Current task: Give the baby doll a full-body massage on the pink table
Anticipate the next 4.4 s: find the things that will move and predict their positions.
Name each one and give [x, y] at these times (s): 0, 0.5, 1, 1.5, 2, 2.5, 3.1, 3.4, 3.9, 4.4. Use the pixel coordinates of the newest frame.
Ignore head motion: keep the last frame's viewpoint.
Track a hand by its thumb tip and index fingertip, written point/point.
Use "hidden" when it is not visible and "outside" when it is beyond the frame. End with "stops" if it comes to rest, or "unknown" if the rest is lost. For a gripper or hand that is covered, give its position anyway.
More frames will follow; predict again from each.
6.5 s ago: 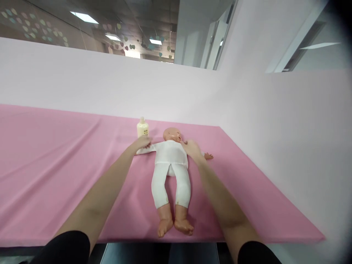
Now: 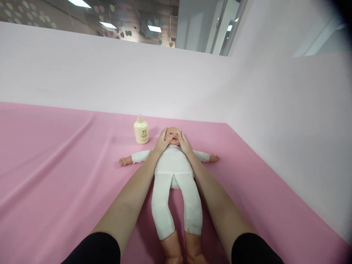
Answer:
left hand: [172, 136]/[168, 127] [166, 130]/[168, 127] [164, 132]/[167, 130] [165, 131]/[167, 131] [164, 132]/[167, 132] [172, 135]/[168, 127] [166, 132]/[164, 129] [173, 135]/[168, 127] stops

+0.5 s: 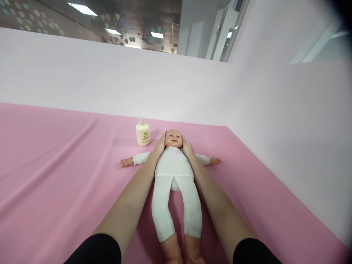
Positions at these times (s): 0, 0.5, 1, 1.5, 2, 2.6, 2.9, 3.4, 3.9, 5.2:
left hand: [167, 132]/[169, 130] [165, 134]/[167, 133] [165, 133]/[168, 133] [165, 134]/[167, 134] [172, 137]/[168, 130] [167, 135]/[165, 131] [174, 137]/[168, 130] [174, 137]/[170, 129] [173, 136]/[169, 130] [169, 136]/[167, 131]

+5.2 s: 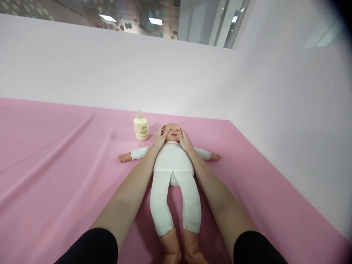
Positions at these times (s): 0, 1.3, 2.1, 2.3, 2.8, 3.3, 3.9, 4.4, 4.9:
left hand: [169, 130]/[166, 125] [165, 129]/[166, 126] [170, 132]/[165, 126] [169, 132]/[165, 125] [163, 130]/[164, 127] [170, 134]/[164, 127] [173, 137]/[164, 126] [168, 133]/[165, 126] [168, 133]/[165, 126]
right hand: [177, 132]/[177, 128] [180, 130]/[175, 131] [177, 133]/[176, 131] [176, 134]/[177, 129] [183, 133]/[179, 137] [181, 133]/[177, 137] [176, 136]/[178, 131] unknown

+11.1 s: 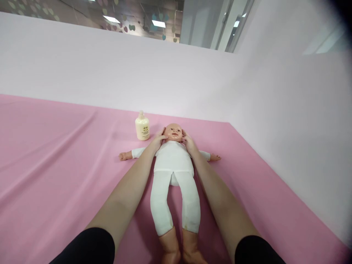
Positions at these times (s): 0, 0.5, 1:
right hand: [182, 138]/[180, 129] [179, 138]/[179, 128] [174, 141]/[181, 129]

